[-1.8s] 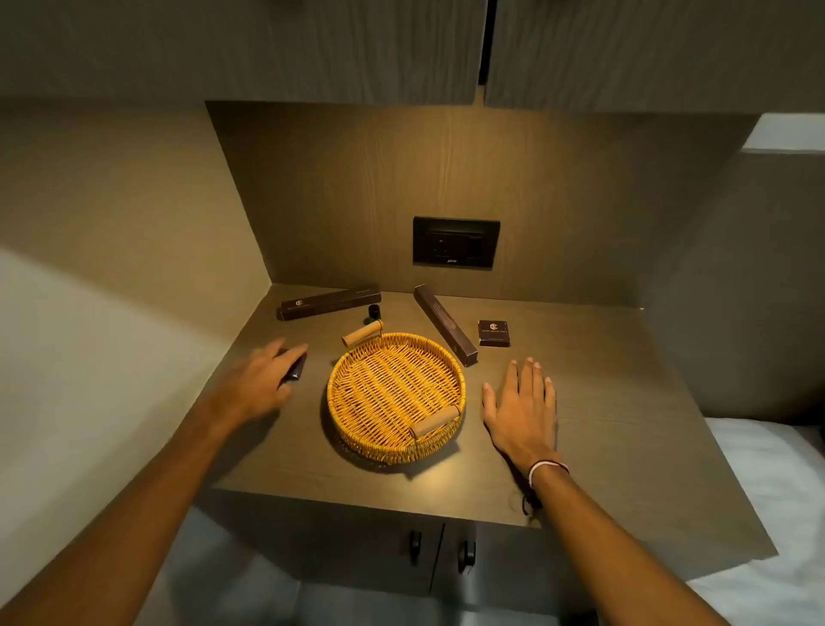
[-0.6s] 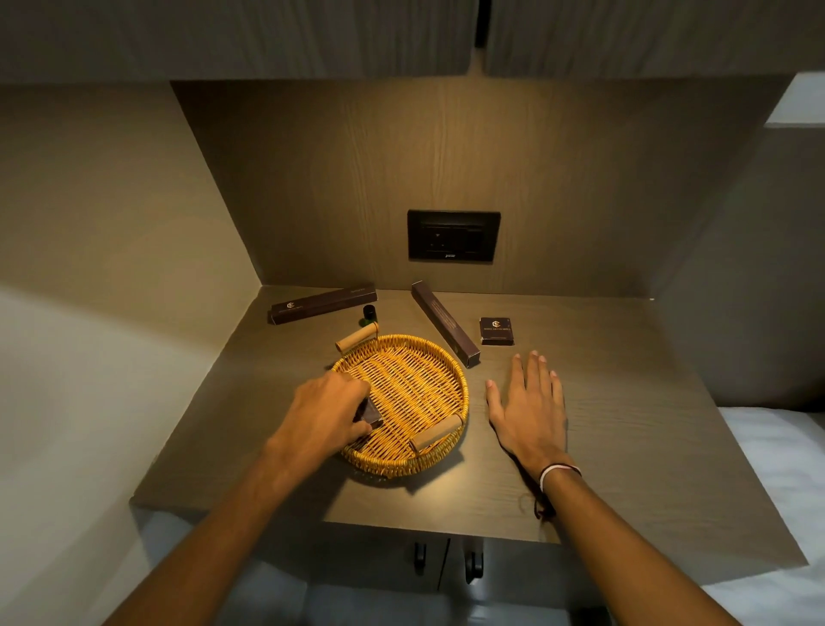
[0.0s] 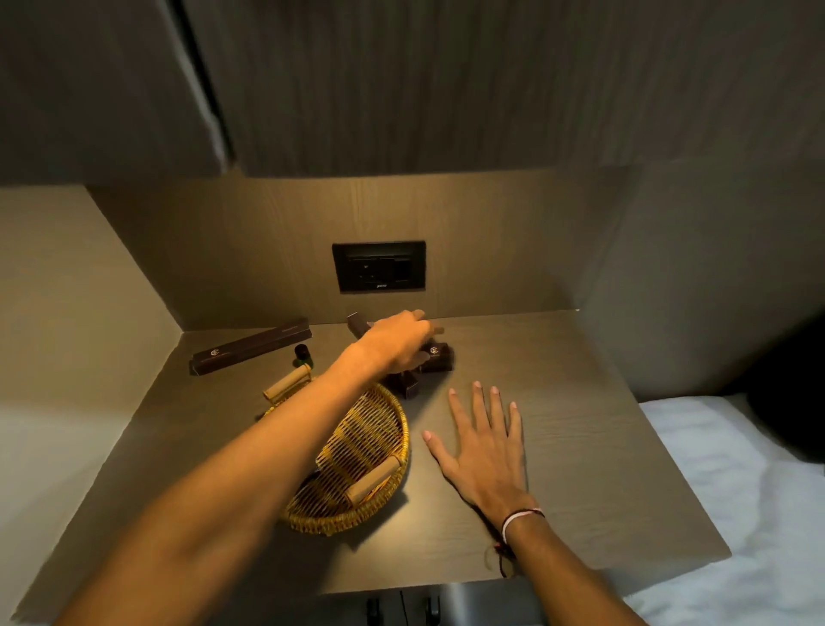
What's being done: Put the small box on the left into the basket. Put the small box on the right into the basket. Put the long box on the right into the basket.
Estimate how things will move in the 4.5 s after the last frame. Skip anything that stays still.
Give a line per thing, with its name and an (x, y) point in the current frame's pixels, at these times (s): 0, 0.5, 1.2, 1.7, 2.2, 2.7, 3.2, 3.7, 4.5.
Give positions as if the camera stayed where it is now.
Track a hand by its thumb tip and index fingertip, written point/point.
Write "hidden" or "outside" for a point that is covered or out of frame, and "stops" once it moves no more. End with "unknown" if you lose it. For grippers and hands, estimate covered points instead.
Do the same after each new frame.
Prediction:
small square brown box: (437, 356) (434, 340) (346, 435) stops
long brown box: (384, 355) (384, 355) (384, 355) (384, 355) (382, 356) (360, 339) (329, 380) (327, 388) (327, 393)
left hand: (424, 355)/(441, 327) (431, 356)/(438, 320) (358, 451)/(350, 419) (374, 366)/(400, 325) (384, 372)/(395, 354) (350, 349)/(369, 325) (336, 391)/(332, 364) (327, 381)/(311, 350) (240, 453)/(227, 415)

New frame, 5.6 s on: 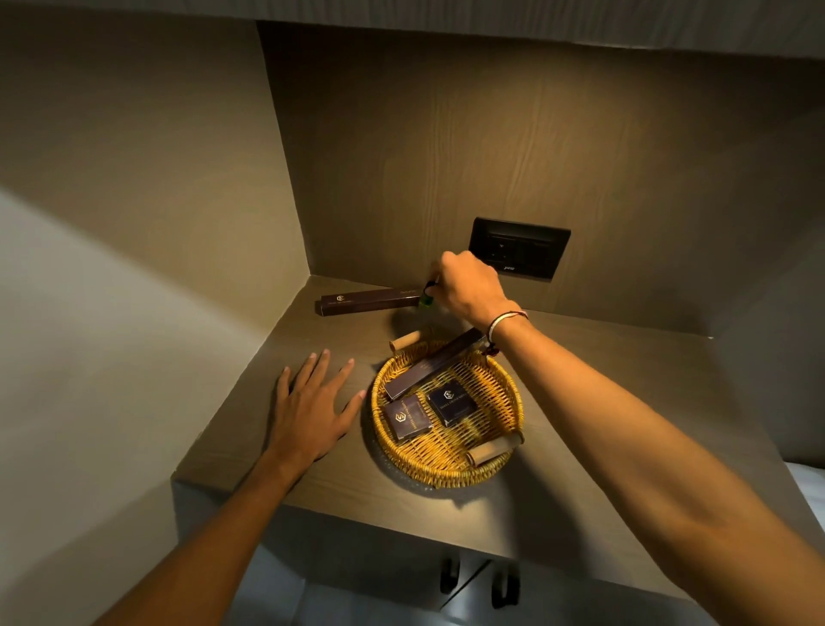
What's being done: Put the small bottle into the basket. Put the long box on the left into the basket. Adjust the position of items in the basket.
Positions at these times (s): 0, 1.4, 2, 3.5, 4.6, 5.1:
small green bottle with black cap: (428, 296) (523, 376) stops
long brown box: (371, 301) (371, 301) (371, 301) (513, 401) (545, 425) (545, 425)
left hand: (359, 393)/(348, 357) (360, 394)/(347, 359) (349, 324)/(349, 293) (471, 432)/(470, 399) (361, 389)/(354, 359) (380, 327)/(383, 317)
right hand: (431, 288)/(439, 275) (525, 342)/(526, 326) (534, 377)/(543, 352) (530, 386)/(551, 349) (526, 391)/(548, 351) (527, 371)/(553, 402)

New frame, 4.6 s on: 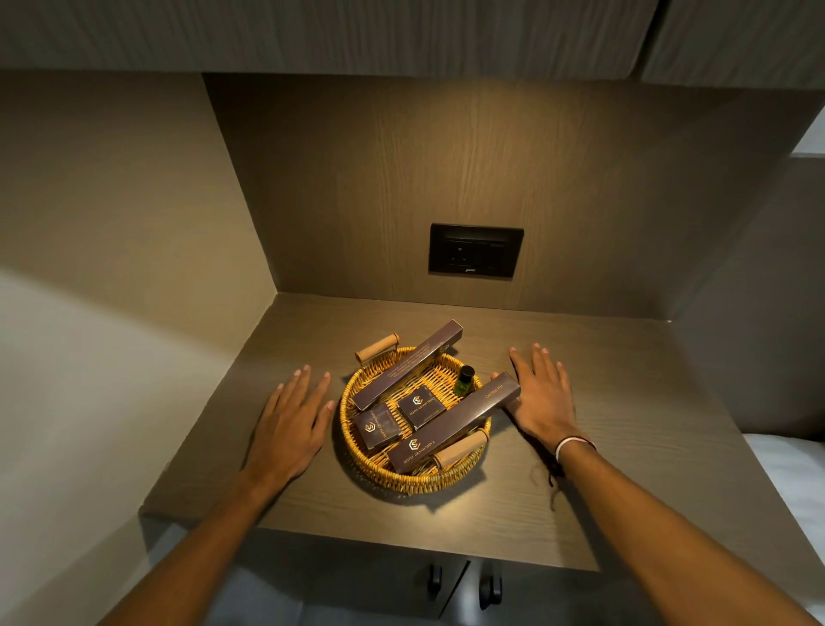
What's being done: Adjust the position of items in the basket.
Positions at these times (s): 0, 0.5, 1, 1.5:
round wicker basket with handles: (415, 419) (415, 419) (423, 419) (435, 416)
left hand: (330, 403)/(323, 373) (344, 340)/(347, 329) (377, 350)/(379, 339) (370, 374)/(364, 366)
right hand: (495, 389)/(514, 348) (487, 370)/(515, 398) (475, 417)/(498, 412) (489, 379)/(510, 373)

